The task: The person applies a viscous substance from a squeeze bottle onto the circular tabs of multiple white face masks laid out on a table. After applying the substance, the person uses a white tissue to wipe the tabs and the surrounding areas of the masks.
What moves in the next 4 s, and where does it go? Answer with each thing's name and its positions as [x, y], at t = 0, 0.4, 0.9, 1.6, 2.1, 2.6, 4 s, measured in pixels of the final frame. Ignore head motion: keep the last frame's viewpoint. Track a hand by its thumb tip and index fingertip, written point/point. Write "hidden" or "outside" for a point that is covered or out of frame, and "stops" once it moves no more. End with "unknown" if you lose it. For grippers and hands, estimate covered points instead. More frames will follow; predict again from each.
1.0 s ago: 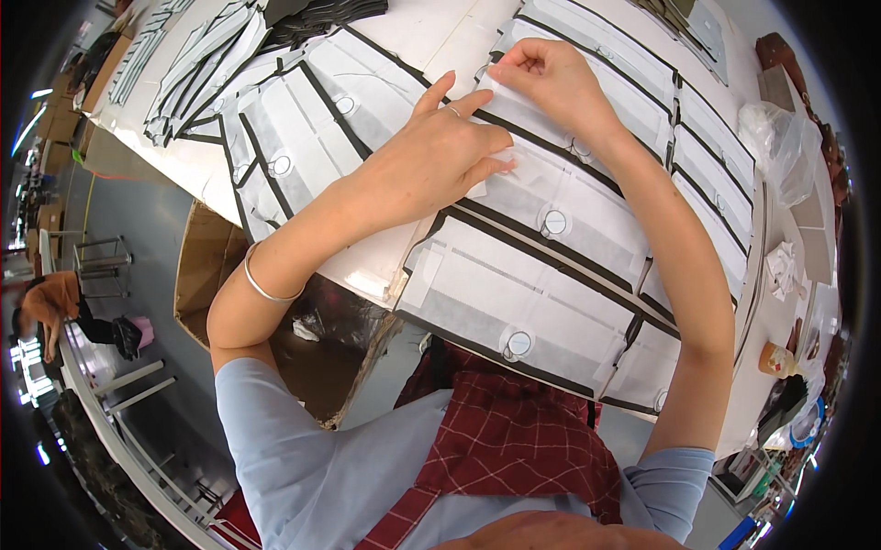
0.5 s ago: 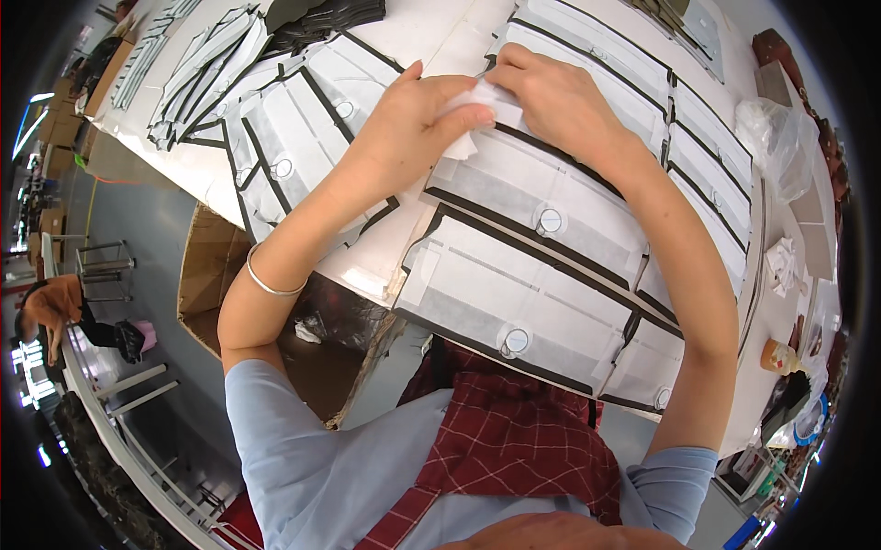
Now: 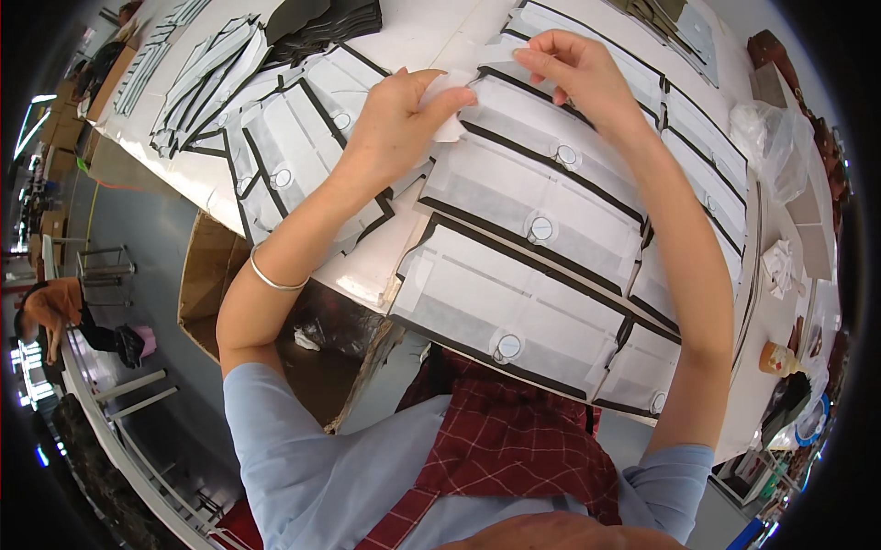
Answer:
white tissue bunch: [445, 107] [464, 125] [459, 130] [482, 139] [472, 80] [485, 82] [471, 35]
small white fabric strip: [507, 56] [496, 56] [492, 67] [492, 61] hidden hidden hidden
left hand: [467, 99]/[455, 106] [493, 111]/[477, 112] [486, 112]/[469, 113] [515, 124]/[496, 118] [495, 80]/[481, 85] [499, 79]/[478, 94] [479, 26]/[470, 48]
right hand: [516, 61]/[525, 69] [502, 47]/[519, 50] [505, 60]/[516, 65] [505, 59]/[511, 60] [520, 55]/[504, 51] [499, 63]/[501, 69] [489, 18]/[489, 24]

